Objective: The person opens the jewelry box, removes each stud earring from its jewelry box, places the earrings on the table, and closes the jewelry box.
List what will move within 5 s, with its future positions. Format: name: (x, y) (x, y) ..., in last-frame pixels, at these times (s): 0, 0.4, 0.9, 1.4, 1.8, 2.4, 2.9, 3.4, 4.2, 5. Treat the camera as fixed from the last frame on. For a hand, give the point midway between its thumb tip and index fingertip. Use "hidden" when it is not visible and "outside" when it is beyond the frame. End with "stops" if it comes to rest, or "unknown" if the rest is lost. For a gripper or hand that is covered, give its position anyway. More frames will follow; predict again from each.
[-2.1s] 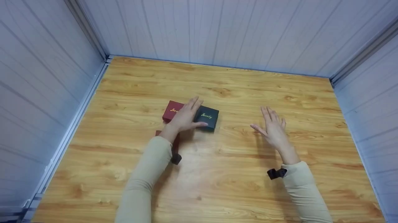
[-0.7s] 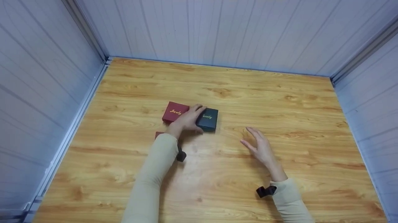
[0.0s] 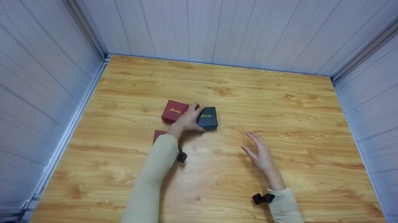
dark green jewelry box lid: (207, 116) (209, 117) (210, 122) (212, 128) (215, 134) (219, 149) (223, 156) (226, 162) (227, 166) (226, 166)
green jewelry box base with black insert: (208, 125) (210, 127) (211, 131) (213, 137) (216, 144) (220, 158) (223, 166) (226, 171) (227, 176) (226, 176)
left hand: (203, 117) (204, 119) (205, 123) (207, 128) (210, 136) (214, 149) (218, 156) (221, 162) (223, 166) (218, 166)
right hand: (242, 138) (244, 141) (241, 143) (239, 146) (237, 148) (233, 153) (230, 158) (228, 161) (227, 168) (225, 169)

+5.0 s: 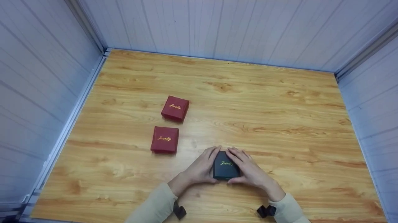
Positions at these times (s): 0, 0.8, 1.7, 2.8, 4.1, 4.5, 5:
dark green jewelry box lid: (226, 164) (225, 164) (224, 165) (224, 164) (229, 162) (236, 160) (248, 158)
green jewelry box base with black insert: (226, 173) (225, 173) (224, 173) (222, 173) (224, 162) stops
right hand: (225, 166) (219, 165) (216, 165) (216, 165) (222, 163) (228, 161) (240, 159)

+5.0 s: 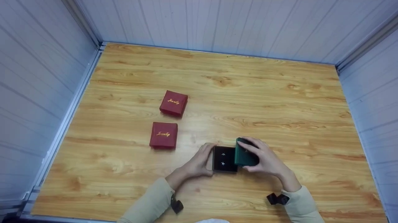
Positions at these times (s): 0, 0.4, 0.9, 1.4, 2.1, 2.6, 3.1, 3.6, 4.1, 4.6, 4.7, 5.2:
dark green jewelry box lid: (248, 153) (254, 152) (254, 156) (254, 157) stops
right hand: (239, 154) (247, 153) (246, 157) (246, 160) (247, 162) (245, 157) (241, 153) (233, 151) (226, 151) (222, 152) stops

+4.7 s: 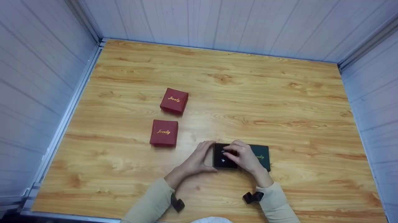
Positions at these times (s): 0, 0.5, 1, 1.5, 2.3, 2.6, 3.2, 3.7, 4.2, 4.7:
star stud earring: (223, 151) (223, 152) (223, 151) (223, 152) (223, 152) (224, 151) (224, 147) (223, 141) (223, 131) (222, 121)
right hand: (222, 150) (221, 150) (221, 151) (222, 151) (223, 151) (223, 151) (222, 147) (222, 140) (222, 130) (221, 120)

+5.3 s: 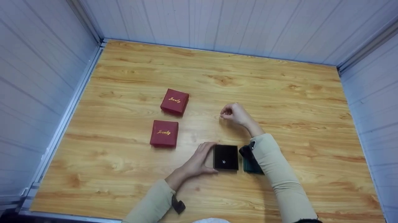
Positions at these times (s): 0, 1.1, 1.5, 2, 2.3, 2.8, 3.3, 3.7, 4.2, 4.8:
right hand: (219, 115) (221, 111) (221, 111) (222, 110) (222, 111) (222, 116) (223, 123) (224, 132) (225, 146) (224, 154)

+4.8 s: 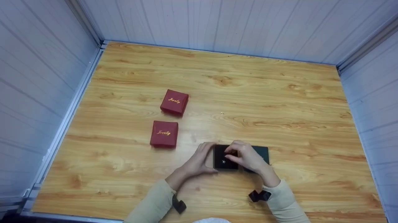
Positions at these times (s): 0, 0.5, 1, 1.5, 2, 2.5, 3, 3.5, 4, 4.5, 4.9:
star stud earring: (224, 162) (224, 162) (224, 162) (224, 161) (224, 162) (223, 162) (223, 161) (223, 161) (224, 158) (225, 152) (226, 142)
right hand: (224, 154) (222, 158) (222, 160) (222, 160) (222, 161) (222, 161) (222, 161) (222, 161) (224, 158) (224, 152) (226, 142)

